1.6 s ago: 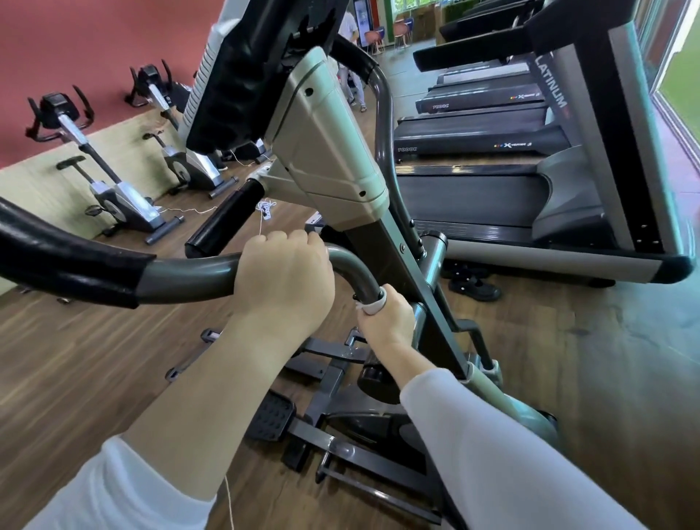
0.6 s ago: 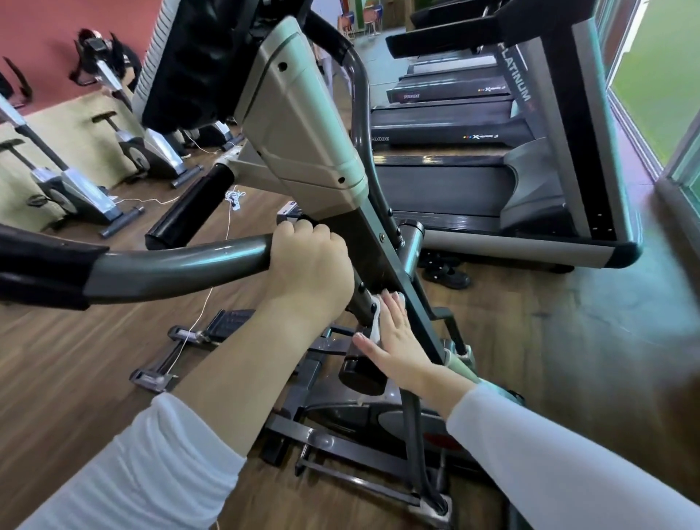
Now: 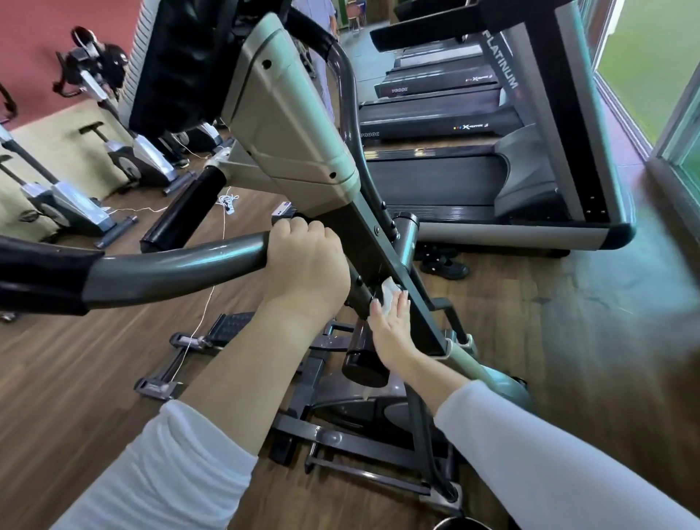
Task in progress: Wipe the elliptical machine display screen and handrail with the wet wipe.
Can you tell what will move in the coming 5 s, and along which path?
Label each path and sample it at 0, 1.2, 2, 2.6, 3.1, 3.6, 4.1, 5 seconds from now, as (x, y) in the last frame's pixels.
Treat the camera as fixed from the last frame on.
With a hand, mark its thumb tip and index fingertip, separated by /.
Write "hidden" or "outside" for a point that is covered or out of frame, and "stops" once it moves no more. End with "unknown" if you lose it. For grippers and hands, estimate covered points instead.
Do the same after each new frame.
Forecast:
white wet wipe: (388, 295) (384, 311) (364, 365) (377, 326) (344, 347) (217, 346) (35, 394) outside
left hand: (333, 239)/(324, 251) (330, 248)/(322, 256) (325, 252)/(322, 251) (324, 253)/(321, 251) (322, 300)/(326, 286) (112, 372)/(121, 343) outside outside
right hand: (373, 300)/(397, 287) (382, 312)/(394, 292) (364, 363)/(361, 331) (367, 339)/(383, 306) (347, 348)/(336, 332) (217, 357)/(216, 352) (36, 398)/(37, 396) outside

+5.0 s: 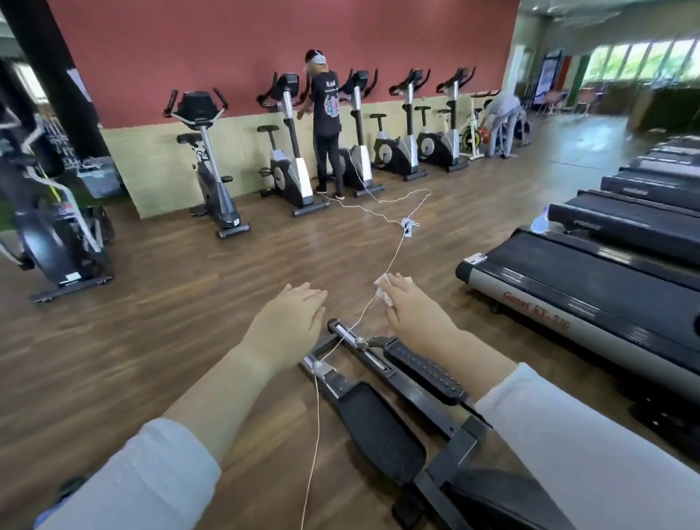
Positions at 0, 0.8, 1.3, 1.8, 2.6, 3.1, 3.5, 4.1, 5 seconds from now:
white wet wipe: (384, 290) (490, 248) (557, 317) (684, 435) outside outside outside outside outside
left hand: (321, 303)/(325, 287) (439, 236)/(448, 232) (501, 278)/(520, 279) (585, 350)/(614, 356) outside outside outside outside outside
right hand: (387, 295)/(380, 282) (488, 249)/(486, 249) (553, 320)/(546, 327) (668, 429)/(681, 454) outside outside outside outside outside

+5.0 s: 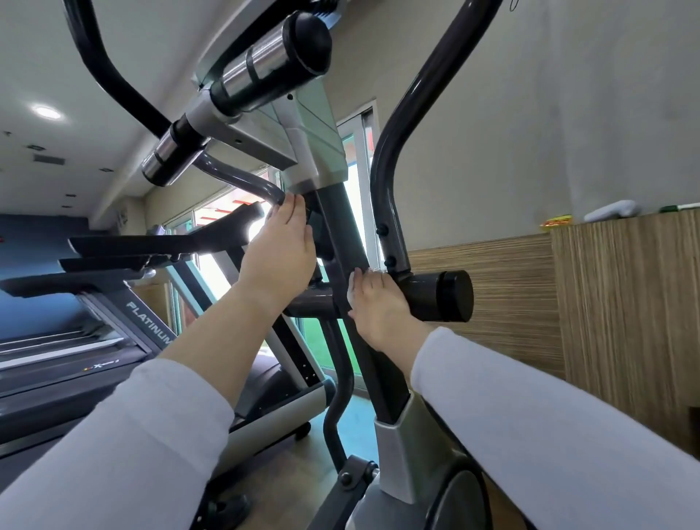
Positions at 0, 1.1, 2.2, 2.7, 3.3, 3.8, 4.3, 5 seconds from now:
white wet wipe: (353, 288) (357, 307) (351, 293) (417, 286) (416, 176) (430, 64) (438, 61) (427, 79)
left hand: (304, 224)/(298, 192) (320, 223)/(299, 188) (320, 224)/(301, 187) (323, 225)/(303, 188) (316, 199)/(296, 196) (315, 196)/(296, 195) (319, 197)/(297, 190) (321, 198)/(300, 189)
right hand: (353, 305)/(357, 265) (365, 326)/(351, 284) (353, 306)/(354, 267) (429, 300)/(432, 277) (432, 170)/(413, 154) (428, 55)/(428, 58) (413, 65)/(429, 60) (401, 78)/(417, 68)

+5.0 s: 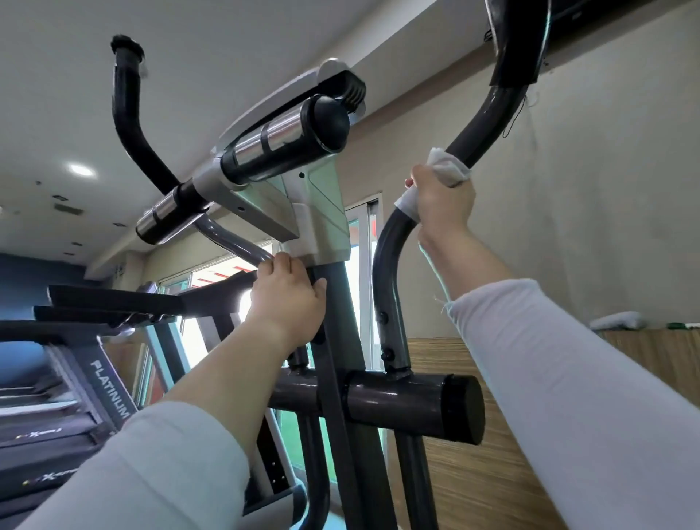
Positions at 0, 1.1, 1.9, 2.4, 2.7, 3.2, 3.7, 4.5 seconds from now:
white wet wipe: (437, 175) (383, 264) (381, 275) (384, 281) (381, 277) (405, 316) (391, 317) (397, 335)
left hand: (318, 276)/(297, 264) (325, 284)/(307, 256) (377, 370)/(386, 348) (382, 377)/(382, 350) (386, 382)/(383, 354) (347, 344)/(348, 311) (299, 262)/(313, 249) (302, 278)/(303, 258)
right hand: (413, 171)/(428, 164) (364, 268)/(367, 260) (359, 275)/(368, 269) (365, 276)/(368, 281) (364, 279)/(365, 277) (379, 302)/(384, 302) (376, 335)/(381, 330) (358, 331)/(387, 349)

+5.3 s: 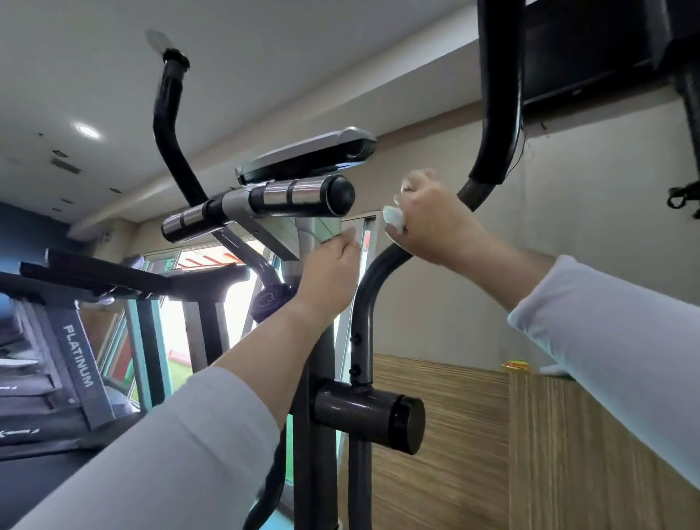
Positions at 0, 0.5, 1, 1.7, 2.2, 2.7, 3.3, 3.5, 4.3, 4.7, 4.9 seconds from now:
white wet wipe: (394, 216) (455, 240) (436, 233) (405, 249) (394, 284) (408, 257) (345, 327) (334, 355) (338, 364) (347, 385) (352, 397)
left hand: (353, 240)/(366, 230) (402, 241)/(419, 239) (385, 251)/(403, 252) (327, 270)/(333, 261) (297, 292)/(310, 278) (294, 296)/(303, 276) (295, 303)/(298, 275) (292, 304)/(297, 276) (294, 305)/(295, 279) stops
right hand: (391, 214)/(410, 219) (444, 238)/(445, 227) (440, 224)/(433, 213) (400, 241)/(406, 231) (360, 306)/(348, 291) (383, 275)/(378, 272) (352, 320)/(357, 325) (329, 354)/(355, 352) (331, 408)/(343, 403) (311, 418)/(318, 367) (344, 445)/(340, 393)

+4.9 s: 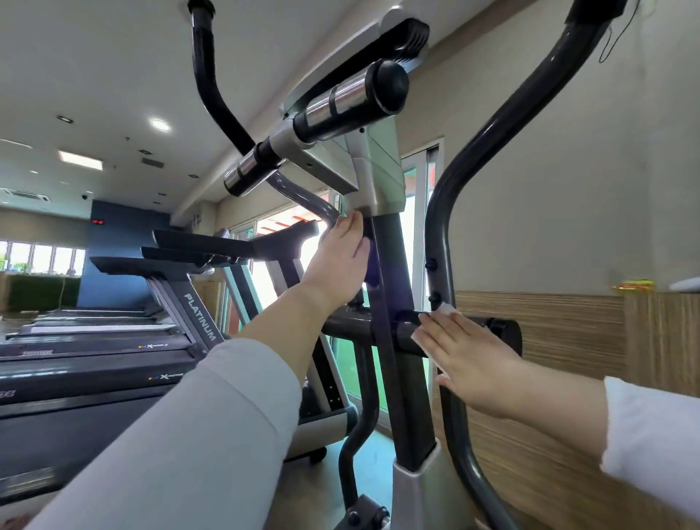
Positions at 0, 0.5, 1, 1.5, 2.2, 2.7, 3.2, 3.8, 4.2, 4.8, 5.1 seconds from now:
white wet wipe: (434, 325) (459, 323) hidden hidden (307, 319) (258, 215) (251, 183) (255, 180) (270, 160) (258, 178) (261, 175)
left hand: (360, 240)/(356, 213) (362, 239)/(356, 213) (362, 239)/(355, 215) (362, 243)/(355, 217) (230, 249)/(240, 240) (200, 197)/(207, 174) (202, 200)/(233, 174) (197, 209)/(229, 173) (194, 206)/(234, 176) stops
right hand: (432, 370)/(421, 322) (442, 322)/(457, 321) (449, 318)/(439, 322) (450, 320)/(452, 325) (318, 278)/(305, 291) (273, 195)/(271, 197) (223, 185)/(227, 176) (218, 162)/(244, 167) (238, 135)/(263, 154) (230, 153)/(251, 160) (233, 148)/(257, 157)

